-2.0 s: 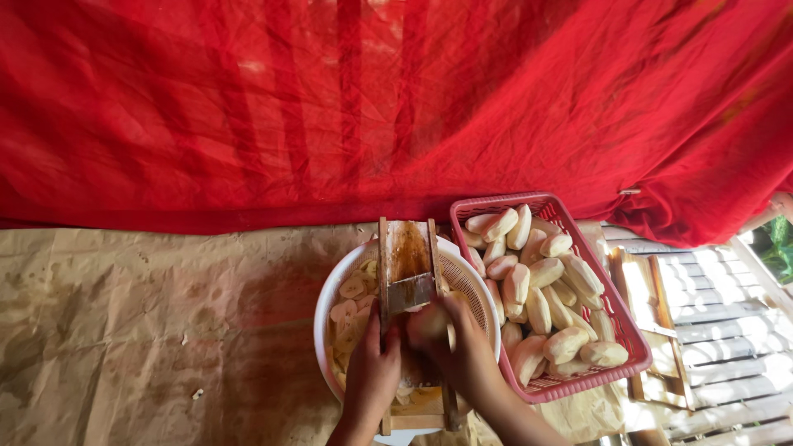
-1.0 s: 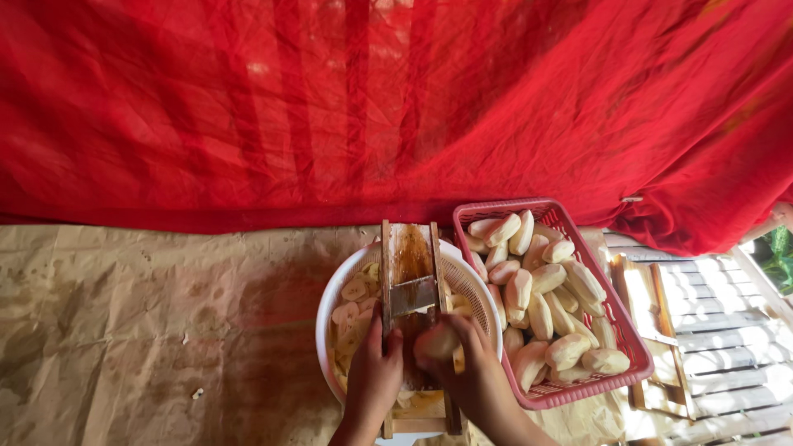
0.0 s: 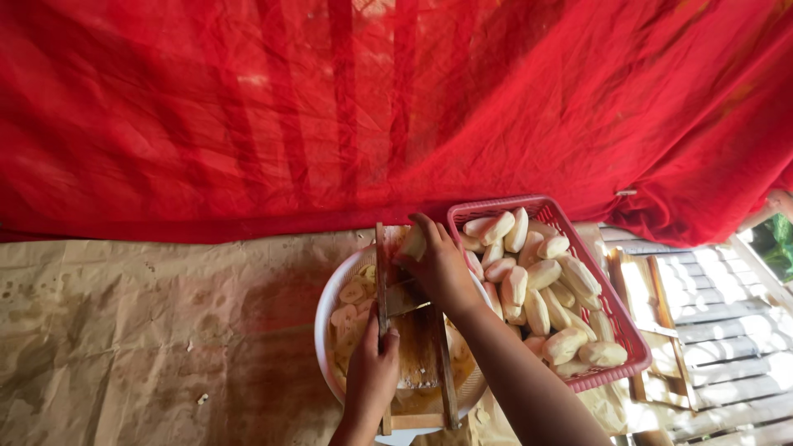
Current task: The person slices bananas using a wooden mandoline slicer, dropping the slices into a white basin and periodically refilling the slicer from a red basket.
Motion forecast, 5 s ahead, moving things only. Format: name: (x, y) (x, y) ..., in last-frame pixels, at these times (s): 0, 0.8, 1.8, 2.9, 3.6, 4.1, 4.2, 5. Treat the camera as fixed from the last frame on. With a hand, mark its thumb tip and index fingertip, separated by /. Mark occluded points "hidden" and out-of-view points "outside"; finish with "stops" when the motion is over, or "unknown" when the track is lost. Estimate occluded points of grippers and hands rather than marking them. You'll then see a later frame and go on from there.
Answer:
wooden mandoline slicer: (411, 320) (415, 323) (370, 320) (398, 323) (432, 329) (427, 326) (429, 327) (429, 318)
peeled banana: (414, 244) (432, 335) (448, 295) (479, 331) (443, 254) (480, 357) (476, 319) (441, 341)
white plastic colander basin: (406, 332) (406, 332) (406, 332) (406, 332) (406, 332) (406, 332) (387, 318) (377, 324)
left hand: (394, 330)/(377, 299) (398, 330)/(382, 297) (340, 327)/(360, 326) (381, 339)/(365, 307) (416, 339)/(398, 308) (410, 337)/(390, 305) stops
right hand: (402, 266)/(416, 222) (418, 347)/(434, 295) (441, 304)/(451, 266) (463, 340)/(492, 303) (437, 272)/(451, 235) (467, 364)/(500, 333) (473, 326)/(501, 299) (435, 359)/(444, 321)

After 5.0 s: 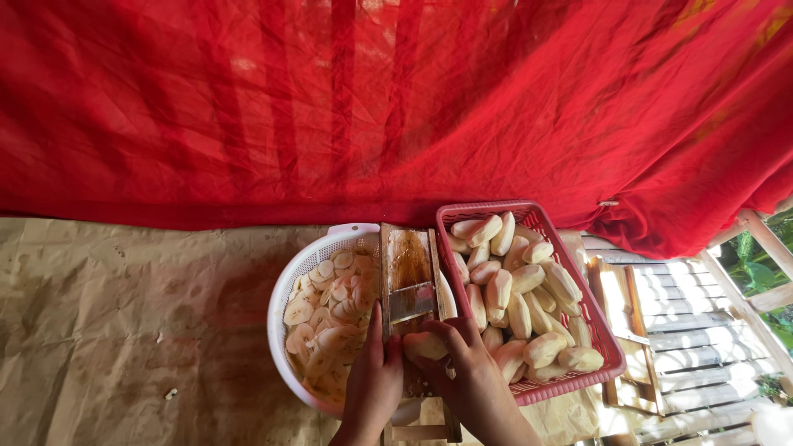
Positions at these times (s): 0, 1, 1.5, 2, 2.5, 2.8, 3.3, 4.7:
peeled banana: (426, 346) (416, 282) (423, 307) (432, 347) (437, 367) (416, 265) (411, 265) (429, 363)
right hand: (420, 364)/(430, 325) (414, 299)/(419, 279) (421, 318)/(427, 293) (424, 353)/(424, 326) (428, 365)/(437, 336) (414, 278)/(424, 257) (415, 280)/(418, 255) (423, 368)/(414, 339)

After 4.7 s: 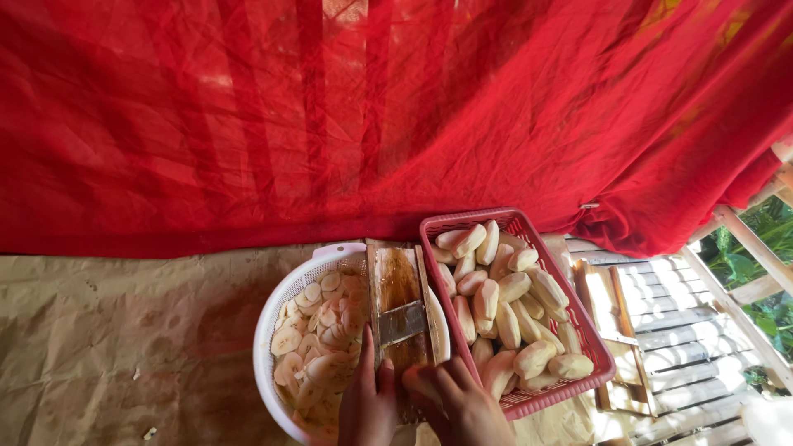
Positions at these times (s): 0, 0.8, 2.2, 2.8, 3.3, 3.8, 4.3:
peeled banana: (420, 380) (404, 267) (419, 368) (421, 377) (411, 346) (409, 308) (408, 284)
right hand: (414, 386)/(404, 356) (406, 292)/(406, 271) (418, 378)/(419, 350) (416, 387)/(410, 360) (414, 361)/(407, 340) (417, 328)/(414, 303) (413, 301)/(411, 280)

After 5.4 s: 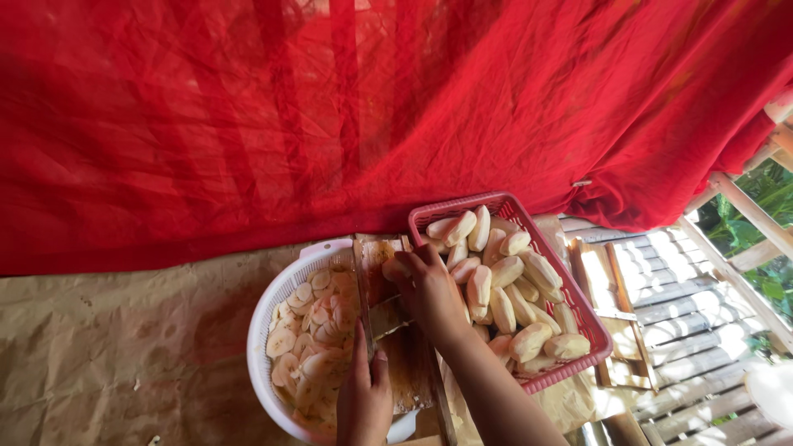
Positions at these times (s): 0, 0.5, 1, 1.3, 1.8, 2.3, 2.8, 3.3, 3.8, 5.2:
peeled banana: (395, 269) (398, 298) (403, 344) (395, 294) (391, 279) (394, 271) (396, 312) (403, 360) (410, 377) (391, 274)
right hand: (400, 286)/(396, 268) (402, 314)/(398, 292) (406, 361)/(399, 335) (402, 314)/(397, 300) (398, 289)/(394, 273) (404, 289)/(399, 275) (401, 331)/(393, 315) (406, 367)/(396, 340) (409, 386)/(397, 364) (398, 288)/(392, 274)

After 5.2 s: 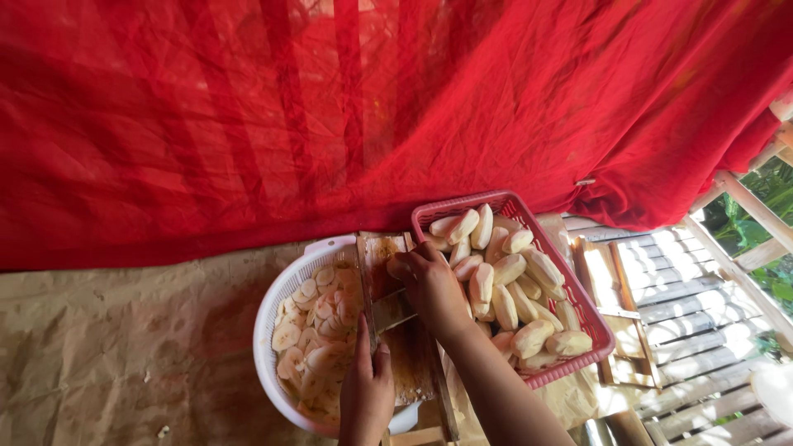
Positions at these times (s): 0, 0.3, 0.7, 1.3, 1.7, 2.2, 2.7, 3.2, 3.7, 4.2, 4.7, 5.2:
peeled banana: (398, 266) (409, 363) (401, 284) (395, 298) (392, 267) (401, 319) (408, 360) (405, 350) (400, 304) (400, 271) (405, 275) (409, 342)
right hand: (404, 280)/(398, 267) (411, 369)/(401, 346) (410, 300)/(403, 284) (402, 311)/(393, 297) (394, 284)/(388, 274) (405, 328)/(399, 309) (409, 369)/(400, 344) (409, 355)/(398, 338) (408, 318)/(400, 303) (404, 282)/(398, 268) (410, 291)/(399, 272) (414, 353)/(405, 333)

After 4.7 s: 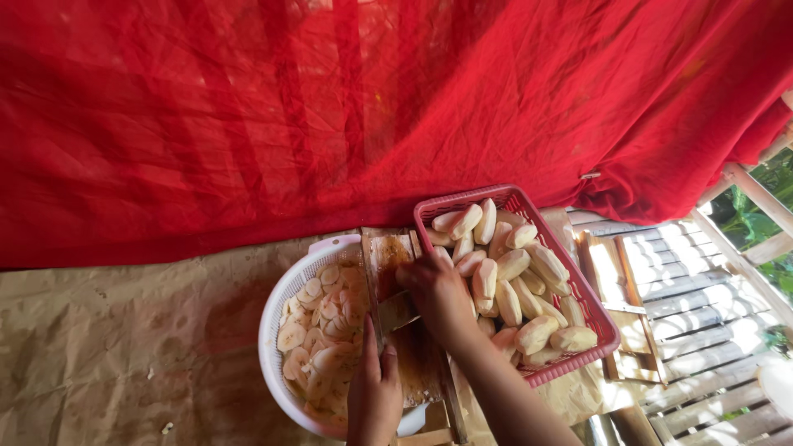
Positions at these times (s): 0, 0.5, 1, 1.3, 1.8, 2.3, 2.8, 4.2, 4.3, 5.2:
peeled banana: (406, 275) (412, 342) (412, 326) (412, 308) (418, 347) (412, 335) (407, 267) (418, 343) (419, 343) (411, 327)
right hand: (411, 292)/(400, 272) (416, 354)/(407, 333) (416, 334)/(415, 313) (417, 315)/(413, 297) (422, 349)/(418, 328) (416, 344)/(412, 324) (409, 274)/(407, 257) (421, 357)/(418, 333) (422, 359)/(419, 336) (416, 340)/(409, 321)

